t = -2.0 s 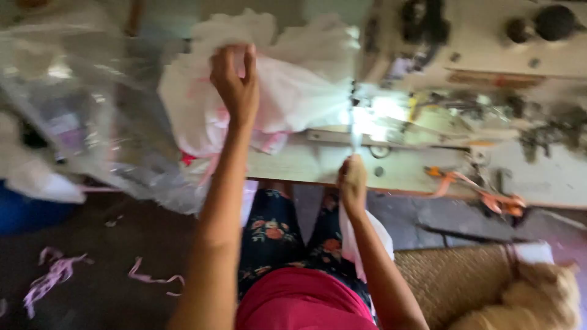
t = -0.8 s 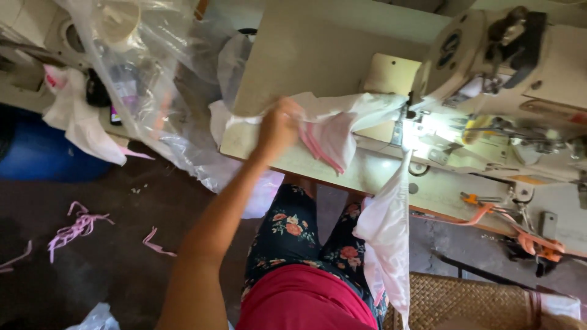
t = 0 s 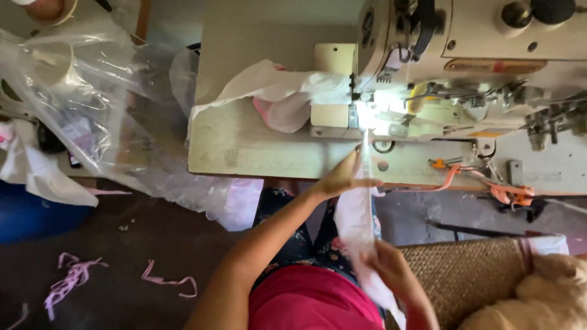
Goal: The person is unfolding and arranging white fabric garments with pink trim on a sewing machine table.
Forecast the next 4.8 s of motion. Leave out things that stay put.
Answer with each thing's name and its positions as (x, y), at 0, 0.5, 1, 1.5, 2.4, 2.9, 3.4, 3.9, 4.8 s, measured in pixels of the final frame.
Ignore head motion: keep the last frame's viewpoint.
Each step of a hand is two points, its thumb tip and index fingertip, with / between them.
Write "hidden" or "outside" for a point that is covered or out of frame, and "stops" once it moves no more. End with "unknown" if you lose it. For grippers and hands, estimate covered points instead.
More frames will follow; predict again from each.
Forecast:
white garment with pink trim: (358, 220) (311, 184) (321, 176) (326, 172) (328, 158) (322, 144) (325, 131) (331, 128) (322, 104)
left hand: (377, 181)/(375, 146) (300, 131)/(295, 125) (334, 123)/(322, 128) (346, 106)/(342, 91) (331, 99)/(324, 88) (335, 45)/(325, 42) (296, 160)/(291, 154) (301, 109)/(292, 108) (283, 162)/(277, 163)
right hand: (368, 255)/(360, 248) (361, 174)/(369, 164) (361, 152)/(358, 154) (370, 152)/(364, 153) (355, 177)/(345, 183) (352, 159)/(346, 173) (355, 146)/(344, 151) (357, 179)/(344, 192) (358, 145)/(347, 153)

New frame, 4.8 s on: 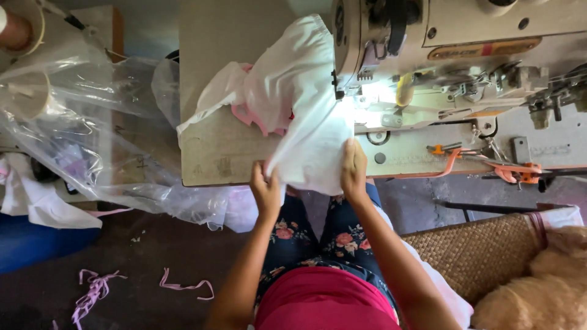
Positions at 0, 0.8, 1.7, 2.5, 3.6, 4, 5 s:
white garment with pink trim: (305, 110) (304, 82) (231, 79) stops
white garment with pink trim: (440, 289) (440, 289) (333, 221) (336, 183) (322, 151) (323, 131) (307, 121)
left hand: (277, 168)/(271, 170) (256, 82)/(255, 90) (299, 141)/(325, 164) (301, 118)/(298, 120) (297, 45)/(283, 45) (290, 167)/(283, 167) (257, 70)/(254, 75)
right hand: (351, 144)/(340, 152) (353, 140)/(339, 153) (326, 301)/(307, 265) (365, 222)/(361, 209) (349, 144)/(348, 158) (353, 148)/(341, 155) (351, 149)/(343, 161)

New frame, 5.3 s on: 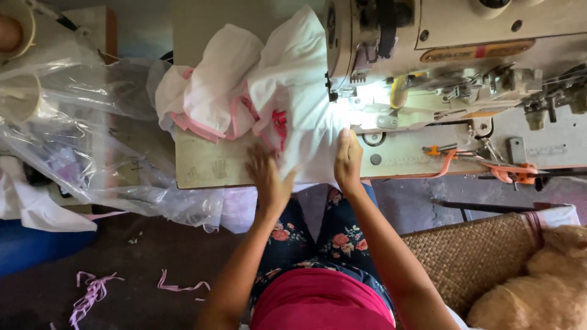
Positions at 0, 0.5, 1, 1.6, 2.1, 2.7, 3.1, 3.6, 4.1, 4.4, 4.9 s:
white garment with pink trim: (298, 105) (297, 131) (293, 93) (280, 72) stops
white garment with pink trim: hidden (400, 261) (400, 261) (396, 208) (318, 195) (325, 190) (321, 177) (309, 151) (309, 142) (299, 153) (301, 147)
left hand: (295, 166)/(265, 146) (249, 141)/(247, 150) (241, 91)/(239, 99) (264, 125)/(242, 117) (271, 128)/(266, 122) (274, 122)/(271, 120) (288, 123)/(279, 119) (280, 86)/(271, 85) (298, 144)/(263, 124) (258, 159)/(254, 161) (251, 114)/(247, 120)
right hand: (347, 134)/(339, 145) (352, 198)/(340, 219) (346, 181)/(337, 203) (383, 240)/(387, 230) (372, 212)/(379, 207) (356, 193)/(351, 199) (353, 185)/(344, 189) (345, 160)/(336, 170) (345, 135)/(335, 145) (346, 162)/(335, 172) (350, 182)/(340, 196)

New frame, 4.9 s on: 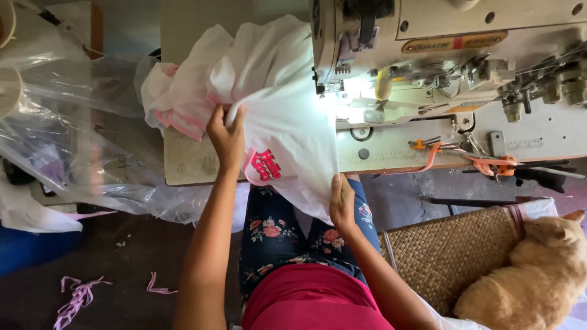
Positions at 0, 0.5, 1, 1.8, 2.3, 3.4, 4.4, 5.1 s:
white garment with pink trim: (289, 138) (276, 125) (280, 124) (266, 84) (267, 89) (208, 83) stops
white garment with pink trim: hidden hidden hidden (367, 230) (357, 201) (305, 175) (304, 162) (299, 128)
left hand: (239, 108)/(236, 114) (242, 84)/(224, 76) (236, 150)/(235, 161) (223, 65)/(222, 76) (214, 92)/(180, 82) (280, 104)/(270, 112) (284, 93)/(270, 96) (288, 141)/(256, 123)
right hand: (339, 176)/(329, 190) (334, 138)/(327, 150) (337, 166)/(328, 171) (335, 169)/(328, 188) (367, 206)/(362, 211) (342, 162)/(341, 171) (335, 161)/(330, 171) (335, 128)/(326, 138)

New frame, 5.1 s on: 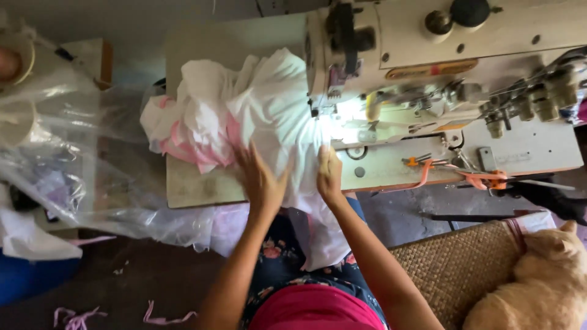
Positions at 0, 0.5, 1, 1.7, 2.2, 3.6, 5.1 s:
white garment with pink trim: (293, 147) (284, 162) (278, 150) (281, 141) (270, 133) (265, 86) (265, 86)
white garment with pink trim: hidden hidden hidden hidden hidden (322, 226) (303, 173)
left hand: (283, 160)/(253, 144) (244, 159)/(241, 162) (238, 111)/(234, 116) (243, 185)/(241, 190) (231, 142)/(228, 149) (290, 157)/(289, 153) (282, 127)/(274, 126)
right hand: (327, 147)/(320, 156) (331, 168)/(322, 179) (331, 177)/(322, 190) (331, 162)/(323, 169) (336, 207)/(329, 228) (400, 269)/(403, 280) (339, 188)/(332, 197)

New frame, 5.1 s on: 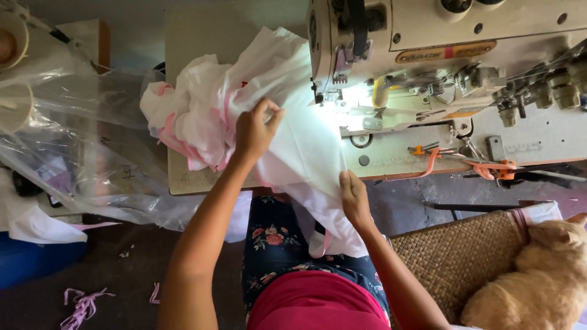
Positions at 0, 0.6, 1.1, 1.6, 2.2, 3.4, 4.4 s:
white garment with pink trim: (307, 160) (298, 151) (290, 152) (289, 142) (284, 122) (274, 96) (252, 96)
white garment with pink trim: hidden hidden hidden (410, 272) (410, 272) (410, 272) (317, 217)
left hand: (286, 113)/(278, 111) (275, 86)/(254, 64) (246, 157)/(242, 159) (239, 100)/(235, 105) (279, 154)/(242, 136) (229, 81)/(224, 89) (290, 147)/(298, 170)
right hand: (344, 176)/(336, 185) (331, 136)/(327, 148) (338, 160)/(328, 171) (334, 182)/(323, 195) (334, 140)/(326, 151) (332, 157)/(325, 177) (335, 301)/(299, 278)

